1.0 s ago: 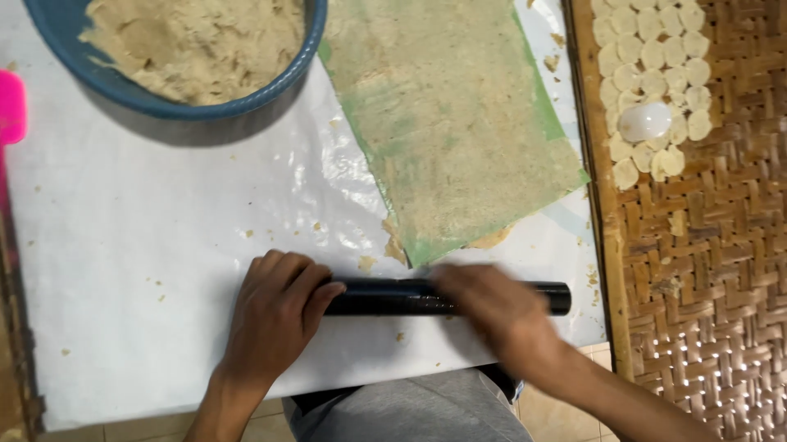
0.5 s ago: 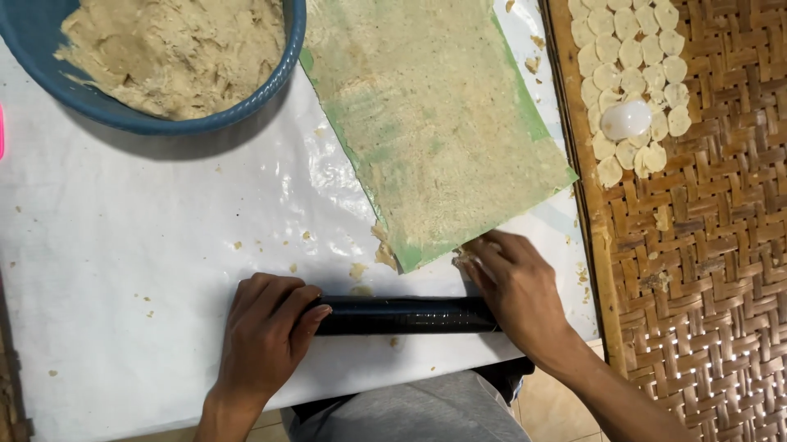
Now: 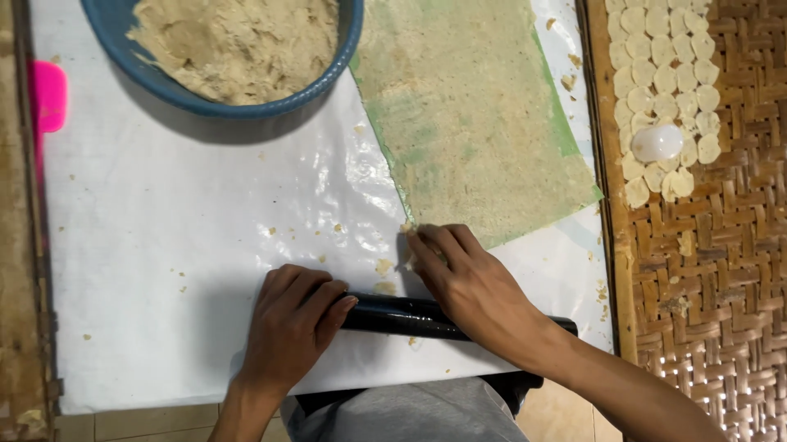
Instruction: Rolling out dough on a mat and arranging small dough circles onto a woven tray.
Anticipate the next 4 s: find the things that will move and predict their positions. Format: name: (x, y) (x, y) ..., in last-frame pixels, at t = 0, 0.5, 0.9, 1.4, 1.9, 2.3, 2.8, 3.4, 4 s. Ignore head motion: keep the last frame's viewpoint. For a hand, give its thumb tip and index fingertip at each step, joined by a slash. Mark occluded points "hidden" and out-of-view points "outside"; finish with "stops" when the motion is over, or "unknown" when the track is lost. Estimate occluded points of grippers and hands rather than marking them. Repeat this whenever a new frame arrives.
black rolling pin: (421, 318) (420, 325) (417, 332) (427, 342) stops
dough scraps: (412, 239) (389, 259) (387, 266) (407, 149) (409, 150) (411, 151) (433, 151) (430, 149) (440, 133)
left hand: (354, 298)/(343, 289) (355, 316)/(344, 302) (352, 321)/(341, 310) (350, 324)/(341, 315) (352, 324)/(343, 314) stops
right hand: (427, 271)/(411, 229) (415, 281)/(386, 249) (403, 287)/(377, 265) (410, 175)/(406, 130) (414, 181)/(400, 141) (422, 160)/(406, 142) (429, 155)/(424, 142) (427, 145)/(415, 134) (418, 116)/(425, 91)

